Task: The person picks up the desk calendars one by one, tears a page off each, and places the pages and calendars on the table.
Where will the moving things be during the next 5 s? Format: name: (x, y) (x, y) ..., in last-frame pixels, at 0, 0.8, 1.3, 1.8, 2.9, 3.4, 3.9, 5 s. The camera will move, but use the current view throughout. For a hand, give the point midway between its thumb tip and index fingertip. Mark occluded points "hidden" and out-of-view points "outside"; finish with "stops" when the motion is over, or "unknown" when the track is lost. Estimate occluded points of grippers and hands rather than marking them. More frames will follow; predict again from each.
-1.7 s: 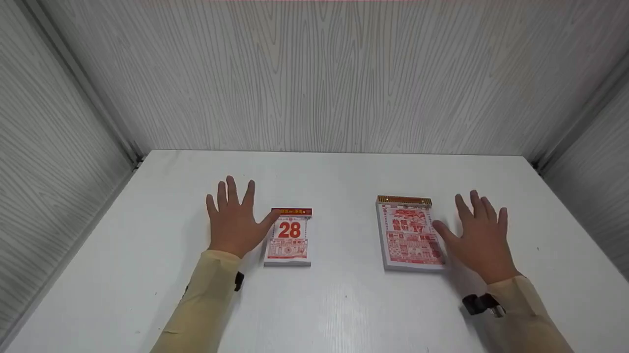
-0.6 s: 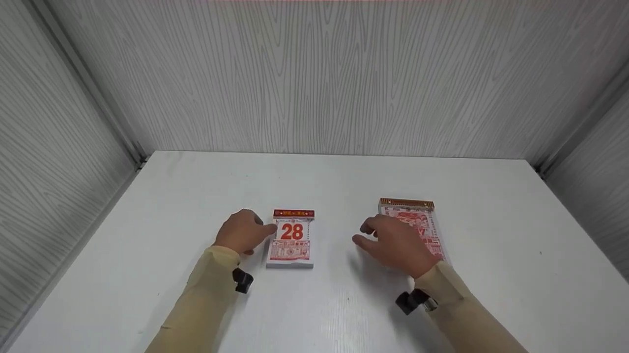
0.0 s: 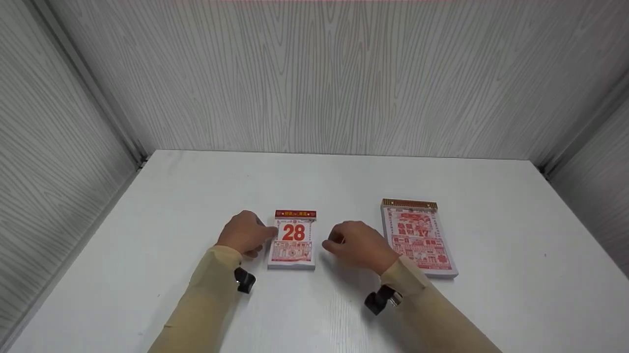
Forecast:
small red-topped tear-off calendar: (293, 239) (295, 240) (303, 234) (317, 221) (338, 225) stops
thin calendar page marked 28: (293, 241) (295, 242) (303, 236) (317, 224) (338, 230) (339, 233) (337, 231) (337, 225)
left hand: (266, 228) (270, 231) (280, 225) (294, 211) (317, 210) stops
right hand: (323, 241) (311, 242) (320, 237) (334, 223) (354, 215) (354, 217) (344, 222) (327, 247)

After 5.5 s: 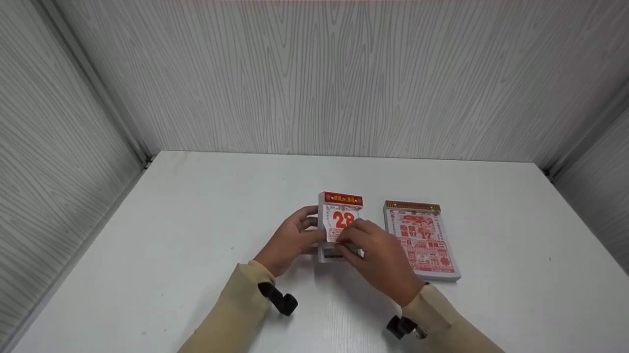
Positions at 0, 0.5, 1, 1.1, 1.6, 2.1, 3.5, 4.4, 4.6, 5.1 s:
thin calendar page marked 28: (341, 225) (339, 222) (341, 222) (342, 221) (338, 221) (337, 219) (352, 226) (354, 226) (358, 226) (363, 223)
right hand: (332, 241) (339, 229) (331, 232) (329, 235) (329, 232) (331, 228) (349, 212) (352, 214) (355, 210) (364, 204)

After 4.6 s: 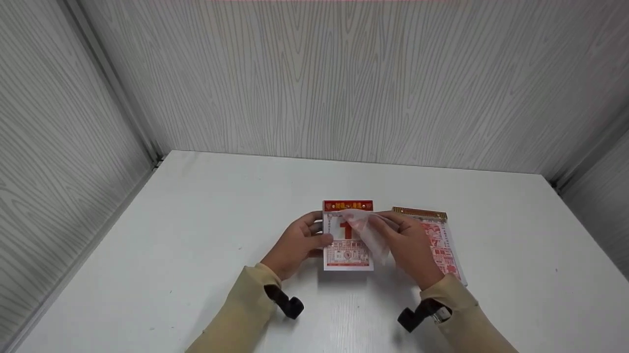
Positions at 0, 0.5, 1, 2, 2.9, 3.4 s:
thin calendar page marked 28: (367, 230) (371, 228) (375, 226) (384, 221) stops
right hand: (363, 215) (373, 209) (379, 206) (393, 200) (398, 199) (399, 199)

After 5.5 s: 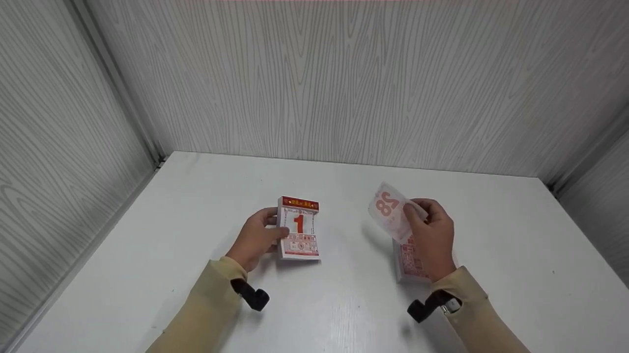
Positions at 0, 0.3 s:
left hand: (282, 214) (268, 212)

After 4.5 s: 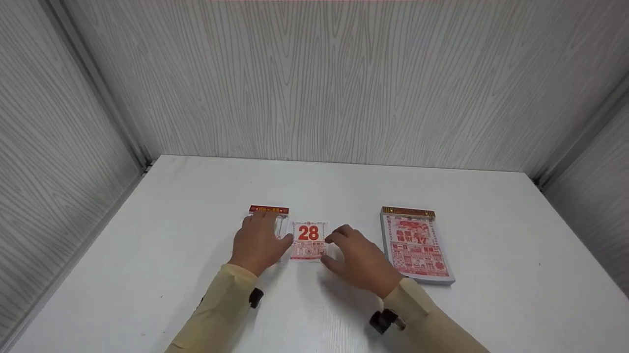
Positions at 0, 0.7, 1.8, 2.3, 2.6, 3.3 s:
left hand: (281, 220) (316, 206) (364, 221) (383, 242) (384, 249) (386, 254)
right hand: (320, 246) (380, 224) (432, 224) (430, 234) stops

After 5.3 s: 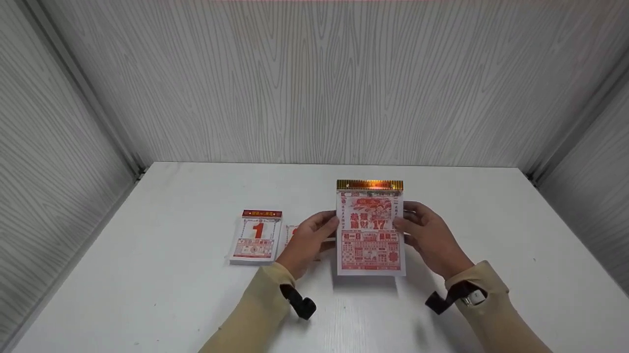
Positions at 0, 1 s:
large gold-topped tear-off calendar: (371, 228) (350, 230)
left hand: (335, 210) (316, 207)
right hand: (390, 206) (370, 205)

